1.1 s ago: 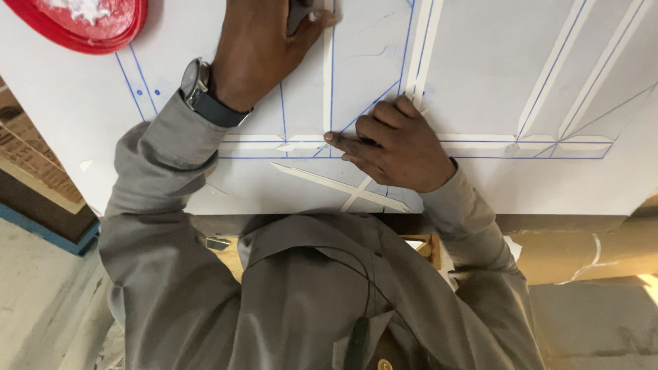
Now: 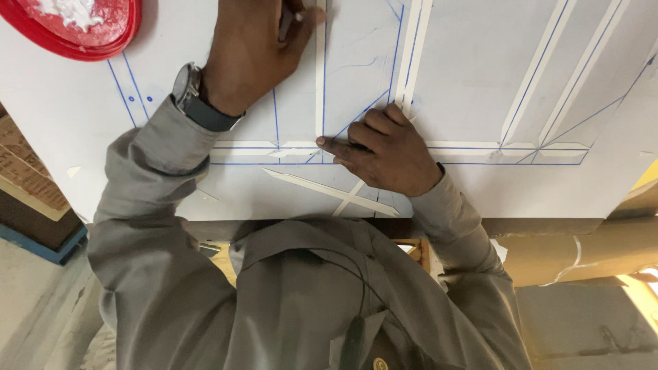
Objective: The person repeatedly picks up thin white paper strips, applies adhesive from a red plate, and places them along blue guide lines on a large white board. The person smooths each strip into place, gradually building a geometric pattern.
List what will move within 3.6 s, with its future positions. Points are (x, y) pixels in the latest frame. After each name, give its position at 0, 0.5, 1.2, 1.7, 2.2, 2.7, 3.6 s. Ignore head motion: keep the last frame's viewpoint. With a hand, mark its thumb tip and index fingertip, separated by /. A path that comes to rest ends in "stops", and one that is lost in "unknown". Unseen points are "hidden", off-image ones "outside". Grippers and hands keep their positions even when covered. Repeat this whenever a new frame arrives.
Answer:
thin white paper strip with pointed ends: (359, 186) (359, 186) (374, 163) (396, 131) (433, 233) (406, 243) (469, 225)
left hand: (308, 15)/(294, 13) (311, 11)/(306, 10) (314, 40)/(298, 21) (301, 116)/(289, 70) (350, 150)/(372, 123) (431, 233)/(460, 238) (406, 251)/(412, 256)
right hand: (336, 162)/(318, 143) (334, 170)/(317, 145) (392, 148)/(394, 134) (381, 196)/(366, 186) (479, 257)/(498, 249) (470, 206)/(468, 181) (496, 204)/(511, 176)

